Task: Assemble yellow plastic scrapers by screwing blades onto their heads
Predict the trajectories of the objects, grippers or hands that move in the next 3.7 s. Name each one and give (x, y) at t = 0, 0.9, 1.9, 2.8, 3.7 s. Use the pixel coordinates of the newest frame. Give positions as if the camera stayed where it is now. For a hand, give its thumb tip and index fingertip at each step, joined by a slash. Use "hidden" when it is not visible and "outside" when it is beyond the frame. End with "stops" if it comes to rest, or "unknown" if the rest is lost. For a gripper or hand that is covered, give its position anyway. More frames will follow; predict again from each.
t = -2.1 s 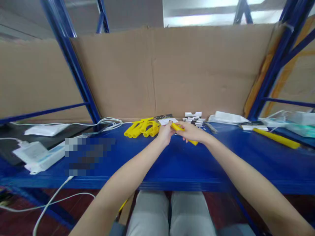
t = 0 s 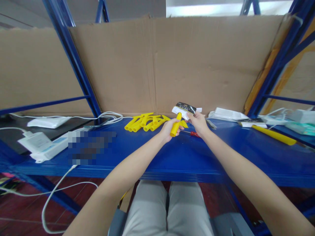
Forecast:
yellow plastic scraper: (177, 123) (175, 124) hidden (157, 115) (170, 124)
black and white cardboard sleeve: (184, 109) (178, 113) (173, 120) (182, 111) (191, 101)
right hand: (184, 112)/(185, 111) (177, 119)/(176, 118) (176, 125)/(174, 122) (190, 110)/(188, 110) (194, 101)/(197, 102)

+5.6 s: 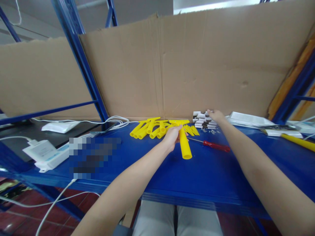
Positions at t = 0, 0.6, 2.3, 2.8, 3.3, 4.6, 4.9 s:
yellow plastic scraper: (183, 137) (183, 137) hidden hidden (170, 129) (161, 139) (159, 138)
red-handled screwdriver: (207, 144) (207, 144) (202, 141) (206, 142) (206, 143) (215, 141) (216, 138)
right hand: (206, 110)/(208, 114) (211, 111)/(212, 111) (200, 139)/(196, 138) (203, 141)/(201, 143) (204, 145)/(205, 147) (212, 143)/(217, 144) (211, 143)/(216, 141)

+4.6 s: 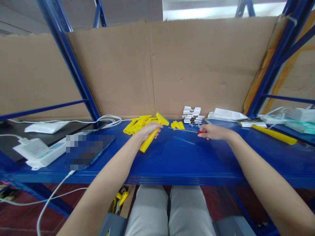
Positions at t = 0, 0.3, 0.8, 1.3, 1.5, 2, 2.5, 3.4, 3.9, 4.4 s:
yellow plastic scraper: (153, 134) (151, 133) (153, 134) (153, 134) (153, 135) (152, 133) (152, 128) (151, 131) (152, 127) (154, 127)
red-handled screwdriver: (199, 132) (199, 130) (198, 130) (198, 130) (196, 130) (194, 128) (190, 130) (191, 129) (192, 124) (194, 124)
left hand: (162, 127)/(160, 128) (159, 127)/(157, 126) (162, 128)/(160, 127) (163, 128)/(161, 126) (164, 129)/(161, 127) (162, 127)/(160, 124) (161, 122)/(160, 117) (161, 126)/(160, 119) (160, 121)/(160, 114) (163, 119)/(162, 110)
right hand: (197, 135)/(201, 135) (196, 134)/(200, 133) (195, 134)/(200, 133) (195, 134)/(200, 133) (193, 133)/(199, 133) (193, 130)/(195, 129) (186, 134)/(190, 134) (188, 132)/(190, 134) (191, 127)/(192, 125) (192, 125)/(194, 123)

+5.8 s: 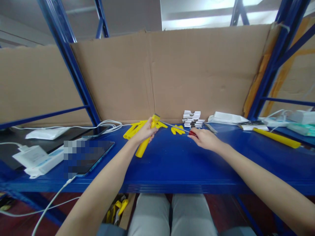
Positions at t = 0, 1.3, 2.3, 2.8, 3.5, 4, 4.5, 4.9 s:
yellow plastic scraper: (149, 134) (149, 128) stops
left hand: (159, 130)/(157, 123) (158, 122)/(159, 118) (154, 121)/(156, 117) (154, 120)/(156, 115) stops

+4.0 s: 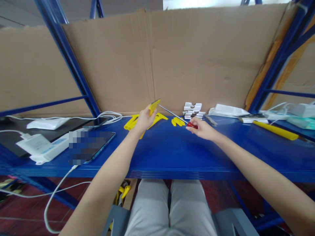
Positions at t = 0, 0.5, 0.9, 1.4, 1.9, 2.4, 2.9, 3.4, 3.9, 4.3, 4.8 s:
yellow plastic scraper: (149, 117) (150, 117) (149, 117) (149, 118) (149, 118) (150, 119) (149, 121) (149, 120) (150, 121) (149, 124) (149, 124)
left hand: (156, 109)/(157, 106) (156, 111)/(157, 108) (156, 110)/(157, 107) (157, 111)/(157, 108) (157, 111)/(157, 108) (157, 113)/(159, 110) (157, 115)/(157, 117) (157, 115)/(157, 116) (157, 117)/(157, 118) (158, 120)/(156, 121) (158, 121)/(156, 122)
right hand: (184, 127)/(190, 126) (184, 127)/(189, 127) (185, 127)/(190, 126) (186, 127)/(191, 126) (186, 127)/(191, 127) (187, 128)/(191, 130) (185, 131)/(191, 131) (187, 129)/(191, 131) (187, 131)/(191, 130) (187, 134)/(191, 134) (187, 131)/(191, 133)

